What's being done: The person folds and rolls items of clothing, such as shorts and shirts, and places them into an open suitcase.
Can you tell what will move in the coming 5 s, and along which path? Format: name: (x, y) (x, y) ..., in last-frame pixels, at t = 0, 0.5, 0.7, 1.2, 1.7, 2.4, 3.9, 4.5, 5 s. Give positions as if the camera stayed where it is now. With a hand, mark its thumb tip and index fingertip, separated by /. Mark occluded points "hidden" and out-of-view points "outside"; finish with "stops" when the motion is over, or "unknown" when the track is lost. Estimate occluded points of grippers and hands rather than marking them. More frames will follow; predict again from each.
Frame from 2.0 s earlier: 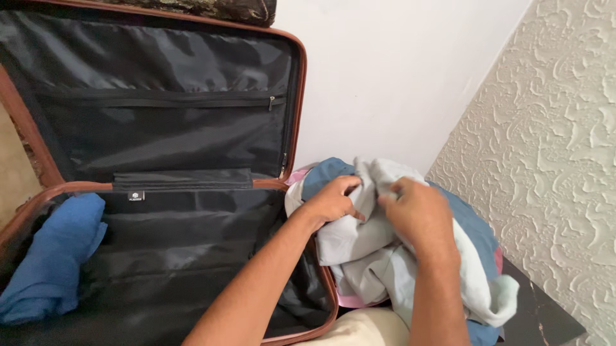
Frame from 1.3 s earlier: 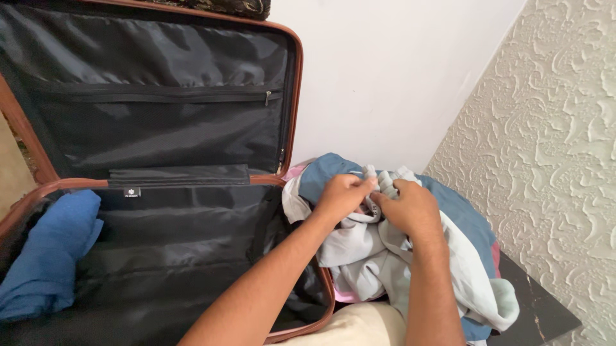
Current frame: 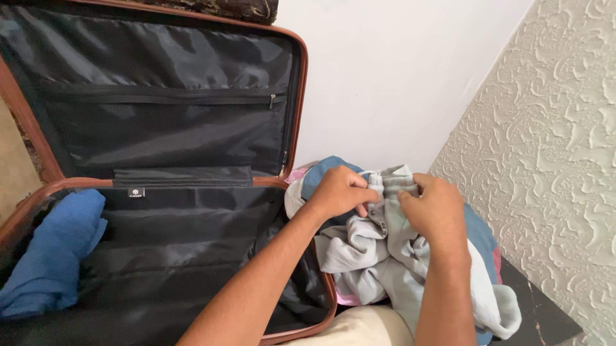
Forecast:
light grey drawstring shorts: (390, 245) (386, 244) (384, 232) (376, 250) (378, 234) (420, 147) (463, 86) (380, 199) (390, 199)
left hand: (376, 199)/(365, 206) (364, 204)/(378, 204) (349, 178)/(348, 176) (357, 193)/(358, 181) (342, 181)/(345, 176) (363, 147)/(371, 105) (393, 137)/(410, 109) (354, 220)/(331, 215) (397, 210)/(373, 208)
right hand: (399, 194)/(408, 189) (381, 205)/(393, 208) (403, 208)/(396, 187) (408, 236)/(383, 217) (427, 211)/(417, 190) (461, 165)/(465, 142) (450, 155)/(474, 146) (403, 243)/(403, 218) (403, 254)/(399, 238)

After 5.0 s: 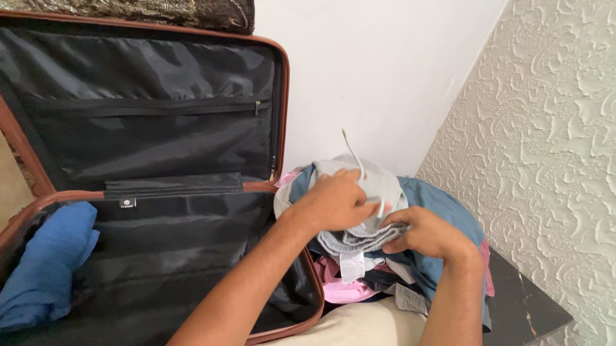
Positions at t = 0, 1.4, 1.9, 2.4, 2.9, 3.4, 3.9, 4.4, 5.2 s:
light grey drawstring shorts: (371, 197) (361, 195) (355, 196) (353, 198) (359, 186) (356, 198) (353, 196) (354, 192) (357, 200)
left hand: (376, 208)/(355, 207) (346, 217)/(338, 213) (345, 220)/(342, 210) (332, 228)/(338, 200) (337, 201)/(340, 180) (337, 208)/(327, 197) (330, 205)/(333, 200) (326, 215)/(329, 186) (329, 203)/(325, 191)
right hand: (386, 251)/(382, 235) (396, 220)/(393, 211) (384, 230)/(376, 215) (381, 228)/(377, 207) (395, 199)/(398, 187) (392, 207)/(397, 201) (399, 234)/(380, 201) (390, 214)/(391, 191) (393, 194)/(406, 189)

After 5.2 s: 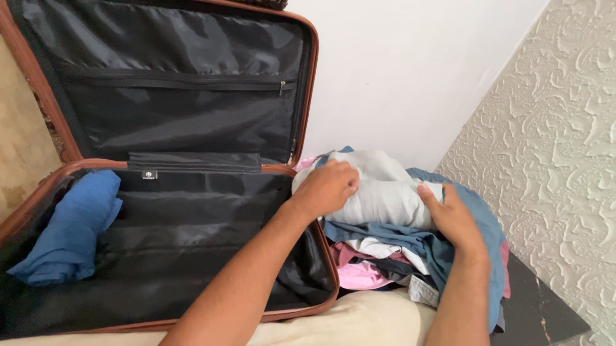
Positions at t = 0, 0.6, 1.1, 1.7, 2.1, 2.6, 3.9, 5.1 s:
light grey drawstring shorts: (383, 192) (377, 192) (379, 197) (381, 177) (346, 142) (273, 118) (74, 256) (127, 228)
left hand: (355, 192)/(351, 180) (344, 205)/(346, 180) (350, 173)/(323, 162) (370, 150)/(356, 168) (348, 100)/(357, 125) (278, 83)/(292, 98) (149, 179)/(134, 191) (322, 100)/(306, 99)
right hand: (422, 189)/(436, 185) (413, 218)/(418, 186) (406, 203)/(412, 194) (408, 172)/(400, 174) (358, 162)/(355, 149) (278, 143)/(272, 133) (117, 238)/(140, 222) (350, 100)/(344, 90)

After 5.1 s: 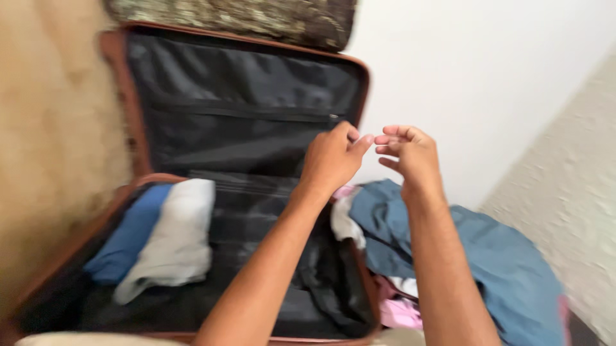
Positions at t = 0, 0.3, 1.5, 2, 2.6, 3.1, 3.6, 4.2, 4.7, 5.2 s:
slate blue shorts: (467, 250) (467, 250) (476, 267) (458, 276) (476, 258) (466, 264) (449, 265) (441, 252) (455, 257) (475, 201)
left hand: (370, 140)/(353, 138) (404, 202)/(389, 187) (445, 269)/(408, 272) (406, 224)/(395, 217) (381, 191)/(372, 188) (420, 205)/(413, 203) (431, 209)/(425, 206) (394, 195)/(390, 187) (391, 222)/(390, 224) (418, 181)/(436, 139)
right hand: (396, 141)/(390, 131) (512, 203)/(511, 196) (492, 275)/(492, 282) (432, 245)/(440, 223) (575, 245)/(595, 254) (509, 225)/(518, 222) (433, 224)/(435, 215) (454, 235)/(447, 216) (484, 238)/(478, 221) (510, 197)/(520, 188)

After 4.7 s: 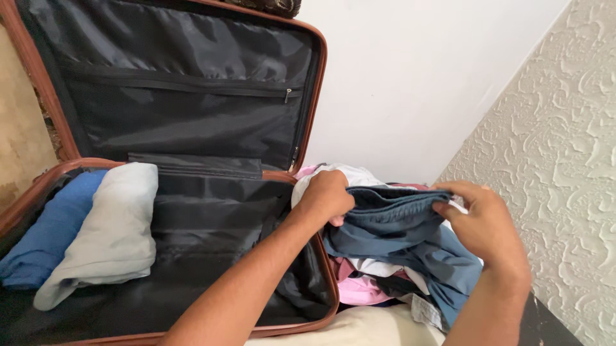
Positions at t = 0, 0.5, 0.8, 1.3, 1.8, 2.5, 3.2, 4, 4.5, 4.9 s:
slate blue shorts: (404, 229) (423, 172) (396, 181) (383, 249) (427, 112) (396, 198) (406, 195) (387, 207) stops
left hand: (344, 197)/(343, 200) (368, 153)/(385, 108) (363, 158)/(362, 148) (354, 216)/(327, 241) (362, 163)/(381, 131) (351, 231)/(376, 205) (362, 211)/(387, 186) (367, 227)/(365, 213) (357, 235)/(362, 224) (366, 220)/(361, 205)
right hand: (431, 208)/(425, 192) (455, 167)/(464, 158) (451, 166)/(463, 157) (425, 218)/(402, 219) (459, 192)/(466, 178) (436, 227)/(439, 219) (447, 211)/(452, 200) (423, 239)/(421, 219) (416, 246)/(407, 229) (417, 236)/(415, 224)

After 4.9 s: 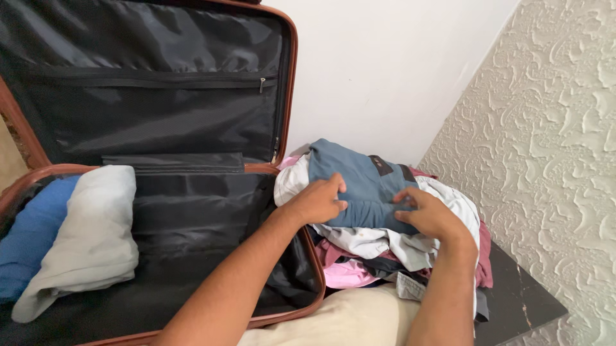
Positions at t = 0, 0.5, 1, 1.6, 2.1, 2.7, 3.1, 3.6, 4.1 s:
left hand: (346, 205)/(341, 190) (335, 229)/(335, 203) (338, 191)/(338, 183) (343, 216)/(333, 198) (341, 193)/(337, 180) (339, 184)/(321, 186) (339, 210)/(330, 195) (332, 189)/(321, 174) (350, 186)/(331, 192)
right hand: (398, 217)/(395, 205) (406, 228)/(391, 204) (400, 204)/(396, 196) (393, 223)/(388, 197) (397, 203)/(397, 195) (398, 202)/(403, 198) (399, 226)/(390, 197) (400, 201)/(398, 205) (392, 199)/(396, 177)

